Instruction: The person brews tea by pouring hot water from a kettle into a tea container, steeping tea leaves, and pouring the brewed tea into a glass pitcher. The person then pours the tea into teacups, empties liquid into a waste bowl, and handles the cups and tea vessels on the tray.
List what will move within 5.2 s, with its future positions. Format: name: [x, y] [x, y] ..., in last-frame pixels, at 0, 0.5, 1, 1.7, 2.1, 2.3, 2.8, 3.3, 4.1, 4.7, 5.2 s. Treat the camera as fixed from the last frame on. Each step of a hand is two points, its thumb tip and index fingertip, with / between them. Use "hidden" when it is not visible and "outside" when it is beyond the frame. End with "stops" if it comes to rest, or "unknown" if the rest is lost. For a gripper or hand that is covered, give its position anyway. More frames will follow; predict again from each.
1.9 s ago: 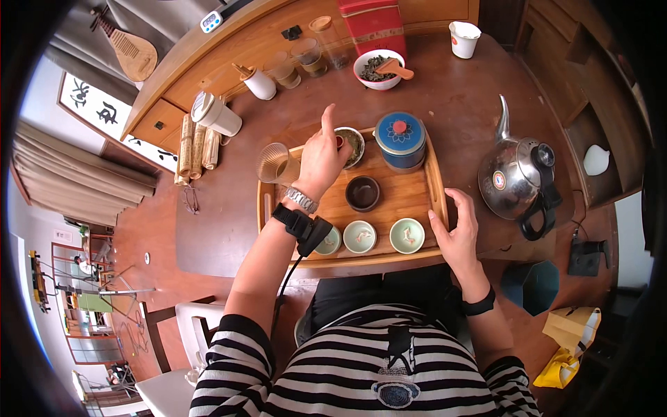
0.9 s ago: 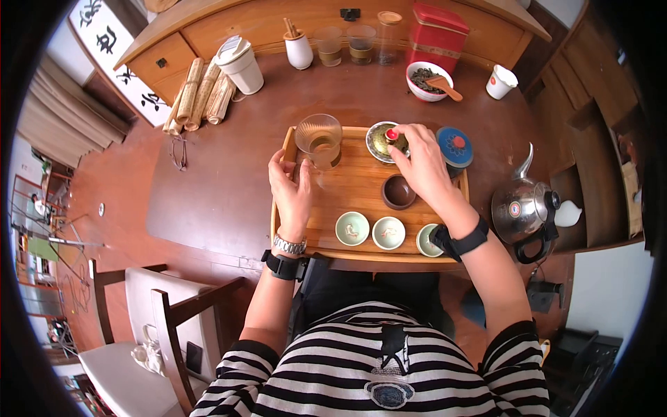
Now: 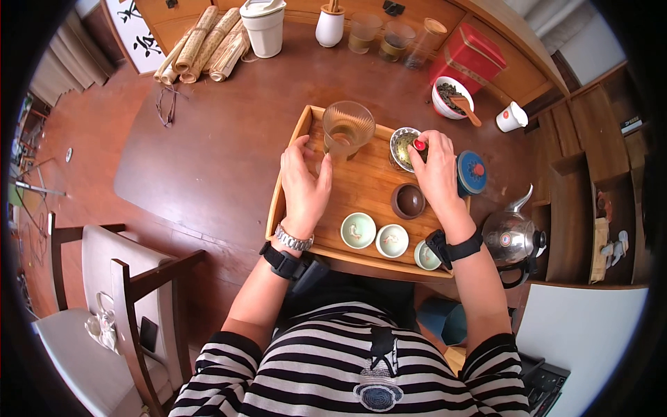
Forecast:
patterned gaiwan bowl: [405, 149] [407, 148] [412, 148] [402, 137] [394, 137] [392, 137] [390, 134] [397, 113] [411, 135] [408, 111] [397, 108]
gaiwan lid with red knob: [412, 148] [410, 148] [414, 148] [401, 136] [391, 137] [388, 136] [385, 133] [393, 110] [411, 130] [405, 103] [396, 105]
left hand: [325, 158]/[307, 139] [325, 158]/[306, 138] [324, 158]/[305, 139] [403, 183]/[371, 139] [398, 172]/[368, 142] [402, 171]/[372, 147] [400, 173]/[371, 150] [372, 163]/[353, 154] [416, 126]/[411, 105] [407, 99]/[400, 85] [394, 100]/[387, 88]
right hand: [411, 150]/[422, 141] [394, 164]/[417, 144] [402, 163]/[424, 143] [390, 156]/[416, 125] [384, 160]/[406, 125] [382, 159]/[400, 122] [380, 156]/[394, 118] [383, 135]/[407, 100] [387, 146]/[418, 103] [378, 128]/[414, 73] [372, 129]/[398, 67]

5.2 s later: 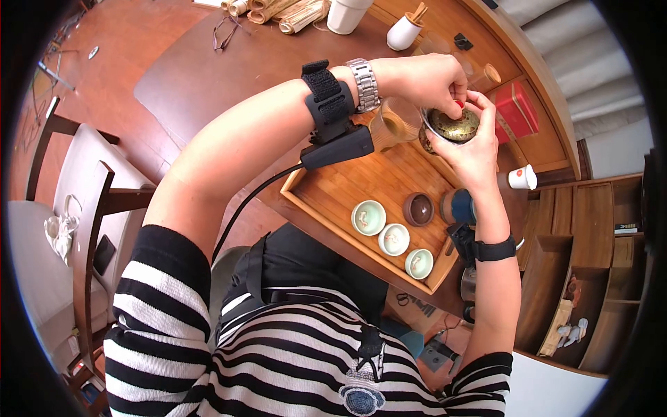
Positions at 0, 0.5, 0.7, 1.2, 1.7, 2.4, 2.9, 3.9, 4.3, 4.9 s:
patterned gaiwan bowl: [450, 124] [437, 121] [434, 122] [425, 121] [418, 122] [413, 122] [442, 130] [429, 164] [439, 173] [437, 173]
gaiwan lid with red knob: [453, 120] [441, 119] [438, 119] [429, 117] [421, 116] [414, 115] [445, 125] [441, 161] [447, 170] [447, 175]
left hand: [456, 115]/[452, 104] [438, 115]/[436, 105] [433, 115]/[431, 106] [421, 111]/[420, 108] [413, 112]/[418, 106] [407, 111]/[411, 105] [445, 121]/[444, 111] [445, 163]/[446, 153] [445, 175]/[449, 167] [445, 179]/[454, 165]
right hand: [429, 130]/[470, 91] [428, 135]/[451, 88] [428, 136]/[443, 88] [425, 134]/[429, 85] [423, 132]/[424, 95] [423, 132]/[418, 95] [434, 144]/[449, 103] [422, 172]/[452, 150] [432, 184]/[463, 156] [459, 248]/[466, 246]

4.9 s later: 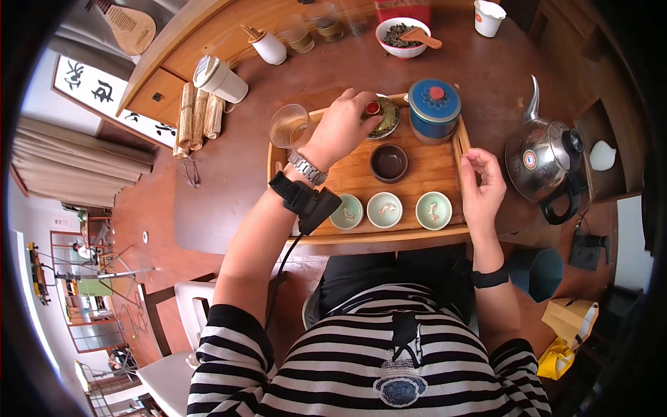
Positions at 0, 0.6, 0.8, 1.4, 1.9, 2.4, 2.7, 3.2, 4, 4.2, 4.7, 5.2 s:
ribbed glass pitcher: [292, 128] [292, 128] [292, 128] [294, 130] [297, 153] [315, 189] [321, 196] [325, 202] [327, 204] [327, 204] [333, 197] [359, 200]
left hand: [376, 118]/[373, 99] [377, 119]/[371, 103] [316, 112]/[270, 82] [322, 139]/[294, 121] [315, 169]/[291, 137] [317, 199]/[305, 161] [318, 201]/[311, 166] [316, 208]/[315, 174] [315, 208]/[317, 176] [316, 208]/[318, 176] [328, 206]/[326, 168] [345, 207]/[354, 168]
right hand: [461, 160]/[468, 151] [451, 167]/[459, 158] stops

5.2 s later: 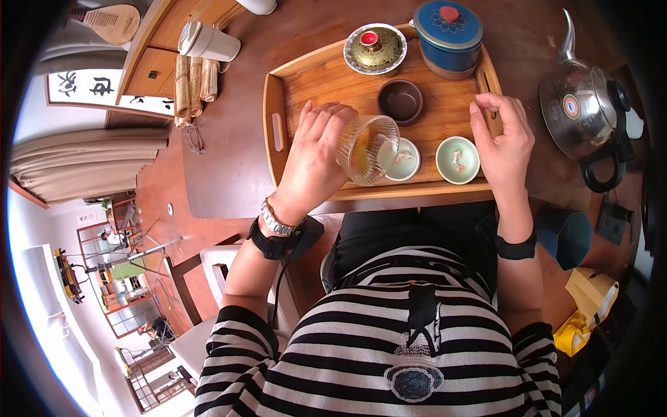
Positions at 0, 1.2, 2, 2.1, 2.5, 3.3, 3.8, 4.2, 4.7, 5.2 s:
ribbed glass pitcher: [366, 149] [365, 143] [415, 150] [417, 151] [431, 153] [453, 158] [452, 161] [393, 121] [281, 84] [283, 81]
left hand: [349, 159]/[354, 112] [360, 160]/[354, 111] [394, 158]/[407, 112] [396, 159]/[410, 113] [398, 158]/[432, 116] [430, 153]/[454, 127] [429, 156]/[454, 130] [400, 151]/[387, 91] [307, 94]/[283, 71] [311, 89]/[284, 67]

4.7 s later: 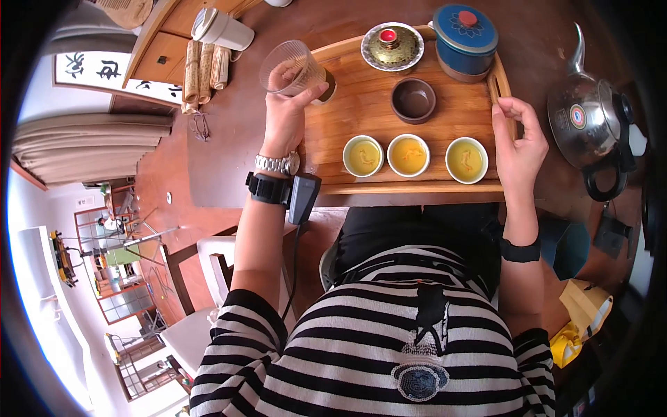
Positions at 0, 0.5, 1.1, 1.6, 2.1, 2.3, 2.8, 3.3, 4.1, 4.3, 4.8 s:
pale green teacup: [466, 161] [466, 161] [466, 161] [466, 161] [466, 161] [466, 161] [466, 161] [465, 160] [465, 152] [467, 151] [461, 143]
left hand: [321, 86]/[299, 62] [325, 81]/[299, 58] [310, 135]/[271, 117] [305, 140]/[272, 126] [309, 141]/[272, 127] unknown
right hand: [497, 109]/[502, 101] [494, 108]/[499, 100] [491, 109]/[496, 101] [488, 107]/[491, 101] [484, 108]/[487, 103] [483, 107]/[486, 103] [481, 110]/[487, 103] [451, 175]/[477, 130] [453, 170]/[473, 120] [456, 168]/[473, 120] [449, 160]/[467, 112]

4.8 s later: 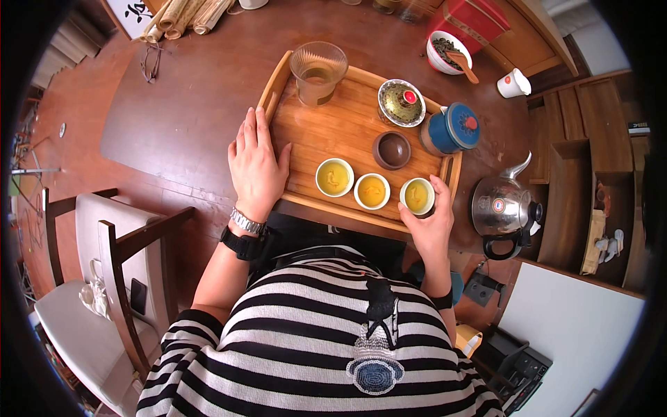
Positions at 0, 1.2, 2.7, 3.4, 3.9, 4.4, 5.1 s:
pale green teacup: [417, 196] [411, 154] [422, 200] [429, 207] stops
pale green teacup: [335, 177] [335, 177] [335, 176] [384, 141] [396, 144] [381, 148] [329, 172]
right hand: [403, 205]/[432, 177] [405, 167]/[424, 132] [404, 206]/[431, 181] [401, 204]/[435, 183] [402, 206]/[437, 183] [400, 207]/[433, 183] [469, 150]/[487, 141]

